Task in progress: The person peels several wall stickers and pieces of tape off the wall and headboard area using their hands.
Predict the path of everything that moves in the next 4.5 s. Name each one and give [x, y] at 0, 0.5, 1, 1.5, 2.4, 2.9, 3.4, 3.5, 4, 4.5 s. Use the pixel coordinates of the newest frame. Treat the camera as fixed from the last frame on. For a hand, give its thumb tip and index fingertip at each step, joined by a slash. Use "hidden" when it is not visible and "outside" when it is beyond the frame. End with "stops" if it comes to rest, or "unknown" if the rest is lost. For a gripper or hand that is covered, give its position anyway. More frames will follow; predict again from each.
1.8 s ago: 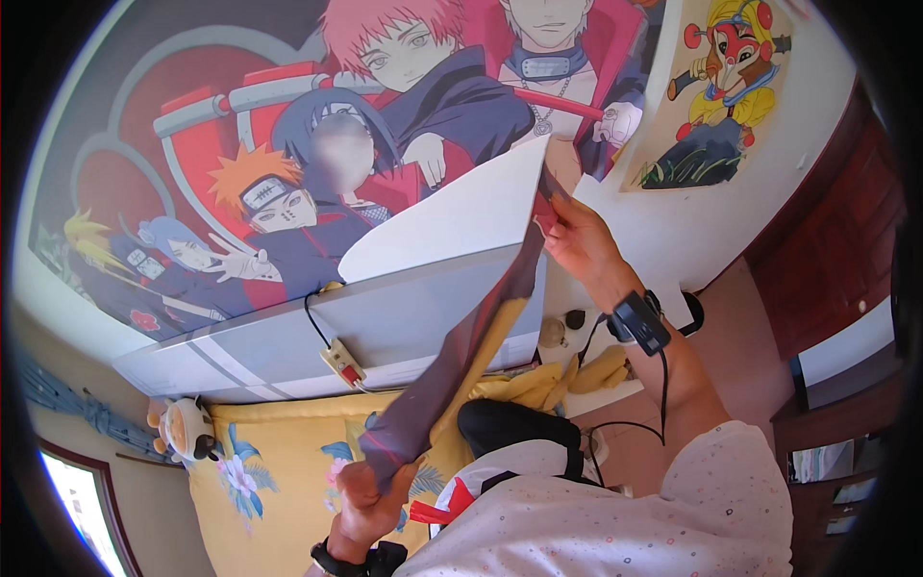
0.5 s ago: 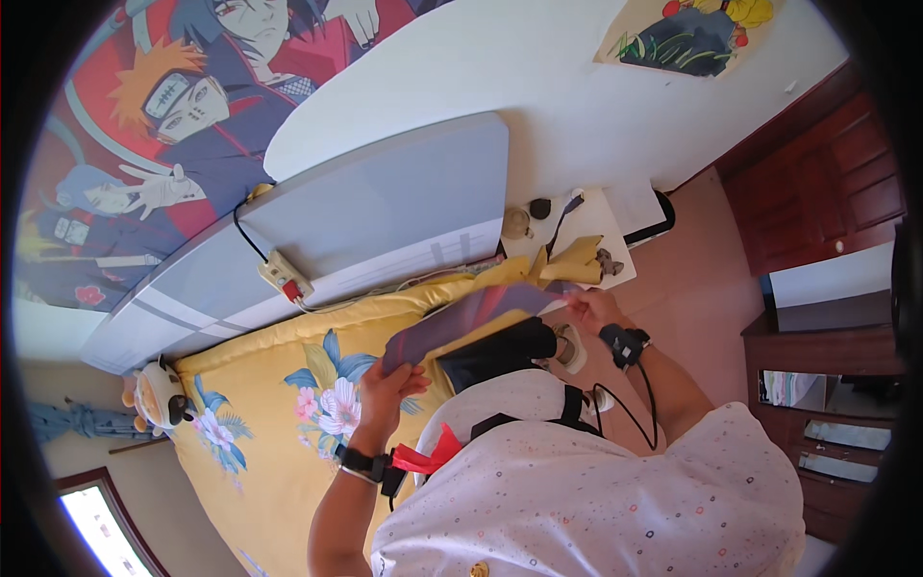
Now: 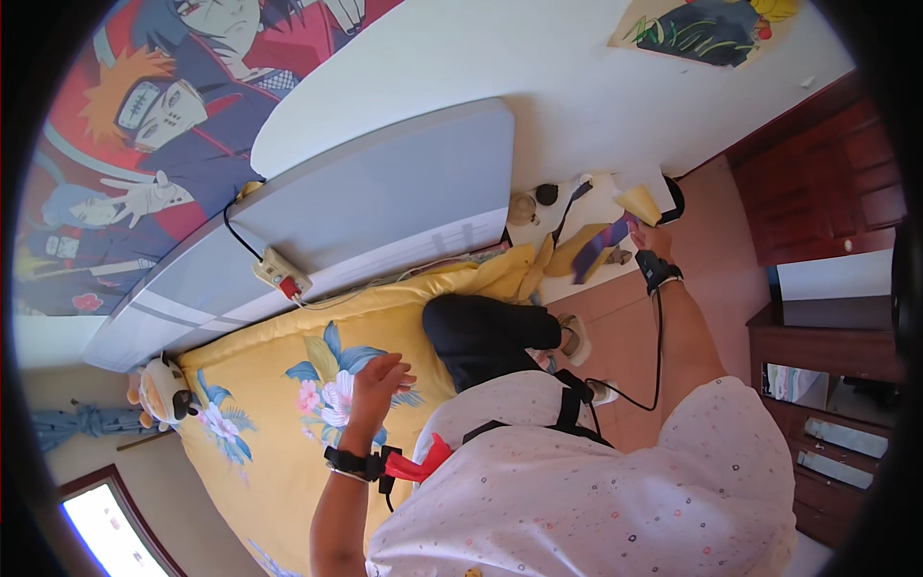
purple sticker strip with yellow backing: [600, 242] [600, 195] [593, 210] [556, 246] stops
left hand: [402, 364]/[403, 355] [389, 381]/[390, 374] [394, 388]/[395, 381] [391, 383]/[391, 374] [302, 300]/[309, 292] [247, 209]/[250, 216] [248, 194]/[260, 199] [248, 195]/[259, 198] [245, 202]/[253, 206] [240, 203]/[254, 211]
right hand: [638, 216]/[638, 214] [637, 185]/[636, 183] [624, 199]/[628, 202] [619, 178]/[621, 178] [289, 188]/[292, 185] [315, 193]/[303, 183] [324, 198]/[298, 182] stops

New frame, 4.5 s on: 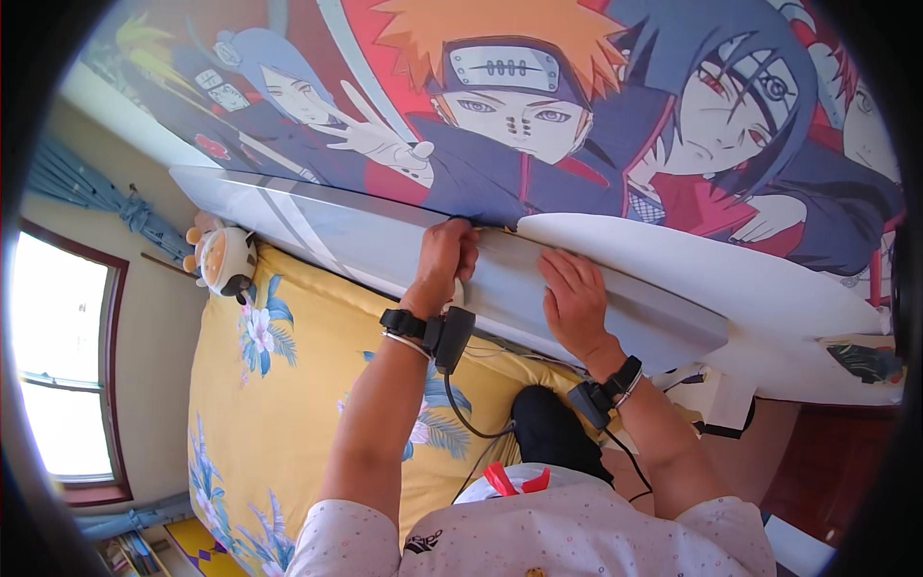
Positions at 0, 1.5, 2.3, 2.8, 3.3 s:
left hand: [465, 217]/[472, 235] [450, 221]/[450, 239] [455, 199]/[455, 209] [464, 206]/[465, 219] [458, 201]/[458, 220]
right hand: [556, 287]/[547, 261] [653, 326]/[654, 304] [663, 313]/[671, 295] [669, 316]/[676, 294] [670, 327]/[680, 300]

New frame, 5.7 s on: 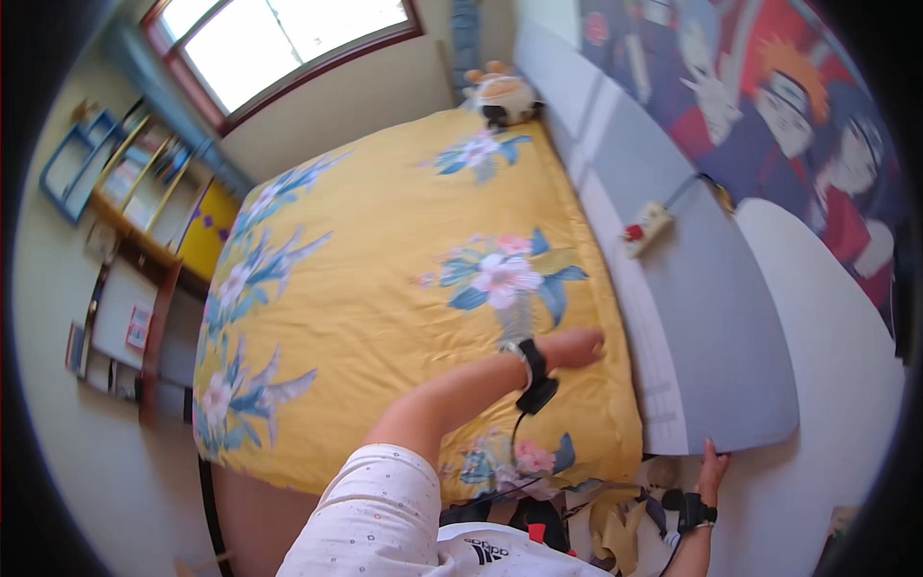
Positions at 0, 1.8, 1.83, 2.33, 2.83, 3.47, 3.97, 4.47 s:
left hand: [601, 352]/[600, 342] [360, 505]/[362, 502] [364, 500]/[366, 497] [552, 464]/[555, 460] [630, 472]/[645, 467] [620, 446]/[630, 441] [624, 456]/[636, 454] [626, 461]/[637, 460]
right hand: [709, 439]/[715, 434] [560, 492]/[556, 493] [569, 492]/[564, 493] [653, 472]/[647, 464] [678, 449]/[664, 438] [671, 433]/[648, 431] [671, 445]/[651, 438] [673, 451]/[656, 443]

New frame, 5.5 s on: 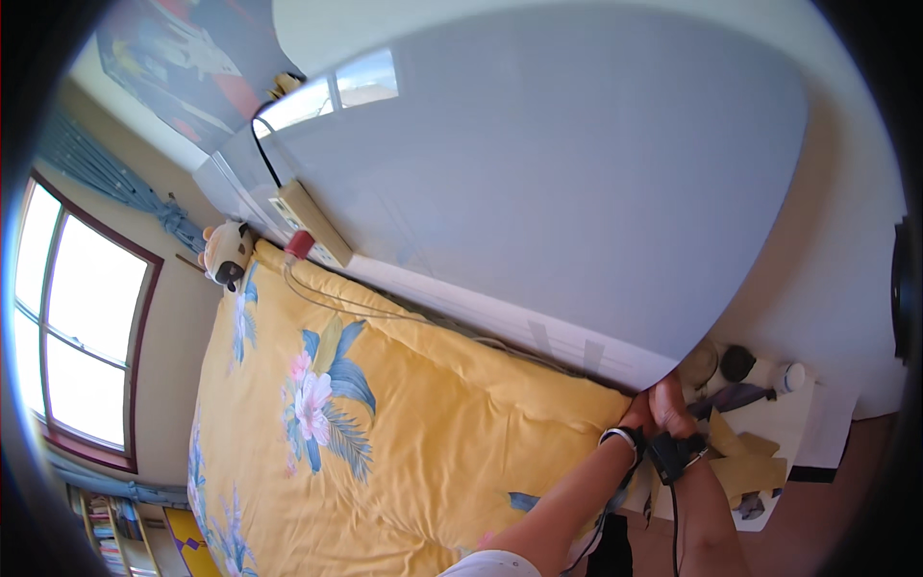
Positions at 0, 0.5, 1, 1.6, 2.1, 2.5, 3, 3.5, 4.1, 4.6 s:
curled yellow sticker flap: [286, 84] [286, 84] [320, 98] [330, 108] [346, 109] [342, 110] [347, 106] [346, 110] [352, 110] [344, 107]
left hand: [648, 373]/[662, 365] [468, 330]/[475, 306] [314, 110]/[315, 103] [270, 94]/[271, 100] [332, 92]/[332, 98] [320, 103]/[332, 98] [321, 107]/[335, 97] [327, 108]/[333, 104] [336, 110]/[344, 104] [328, 98]/[333, 101]
right hand: [661, 354]/[644, 352] [699, 327]/[682, 327] [733, 219]/[726, 193] [726, 220]/[730, 194] [735, 215]/[737, 187] [733, 217]/[734, 196] [741, 220]/[741, 198] [744, 223]/[744, 200] [745, 238]/[750, 210] [743, 227]/[747, 201]

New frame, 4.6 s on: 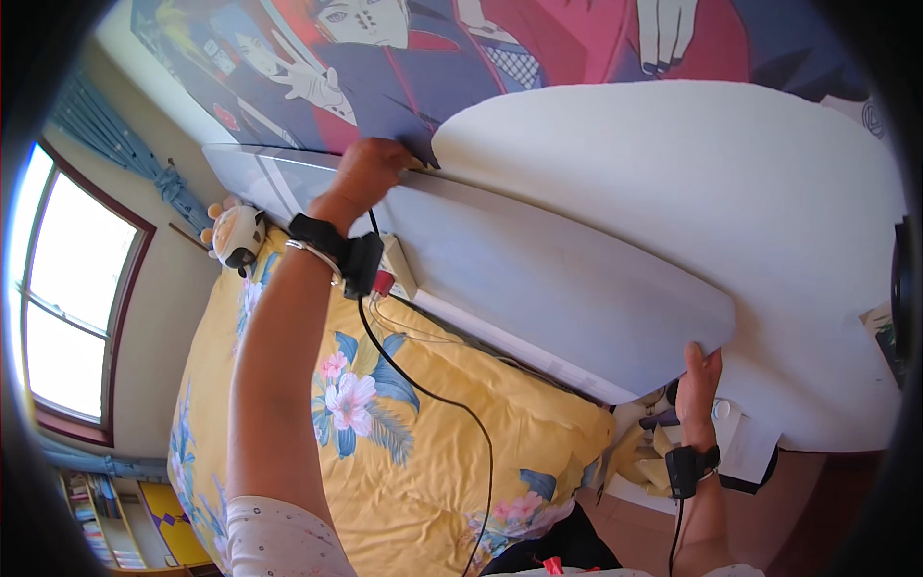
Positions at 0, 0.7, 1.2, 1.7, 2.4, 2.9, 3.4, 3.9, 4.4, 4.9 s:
cream power strip with red plug: [395, 268] [395, 268] [395, 268] [395, 268] [395, 268] [395, 268] [395, 268] [395, 268] [395, 269] [458, 293]
curled yellow sticker flap: [415, 163] [391, 156] [391, 158] [394, 161] [387, 161] [369, 154] [354, 156] [360, 140] stops
left hand: [406, 156]/[407, 156] [373, 146]/[378, 145] [374, 156]/[380, 140] [379, 157]/[374, 154] [371, 158]/[370, 157] [348, 145]/[351, 148] [331, 159]/[333, 160] [349, 168]/[350, 165] [358, 186]/[358, 199] [479, 209]/[463, 225]
right hand: [692, 341]/[702, 314] [691, 346]/[700, 316] [691, 345]/[698, 317] [688, 346]/[697, 319] [693, 345]/[699, 316] [692, 345]/[694, 320] [683, 348]/[685, 325] [686, 345]/[688, 321] stops

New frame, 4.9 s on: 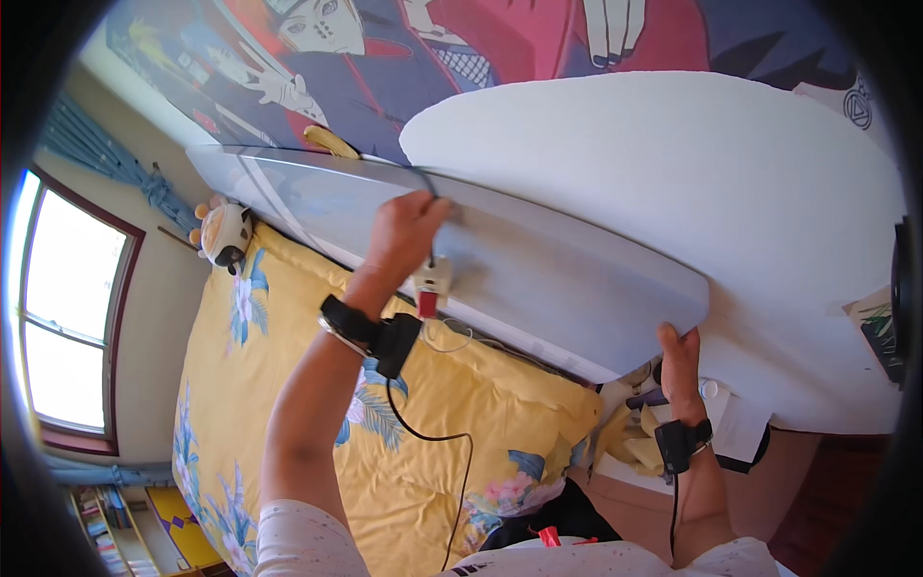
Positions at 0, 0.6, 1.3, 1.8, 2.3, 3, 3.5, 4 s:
cream power strip with red plug: [431, 281] [509, 319] stops
curled yellow sticker flap: [330, 141] [330, 141] [323, 143] [344, 150] [342, 152] [344, 157] stops
left hand: [445, 199]/[432, 215] [453, 253]/[448, 244] [322, 140]/[304, 124] [335, 145]/[337, 147] [318, 131]/[337, 139] [338, 141]/[338, 151] [345, 146]/[342, 145] [347, 143]/[350, 149]
right hand: [661, 325]/[666, 297] [657, 320]/[663, 292] [660, 325]/[667, 297] [680, 344]/[686, 328] unknown

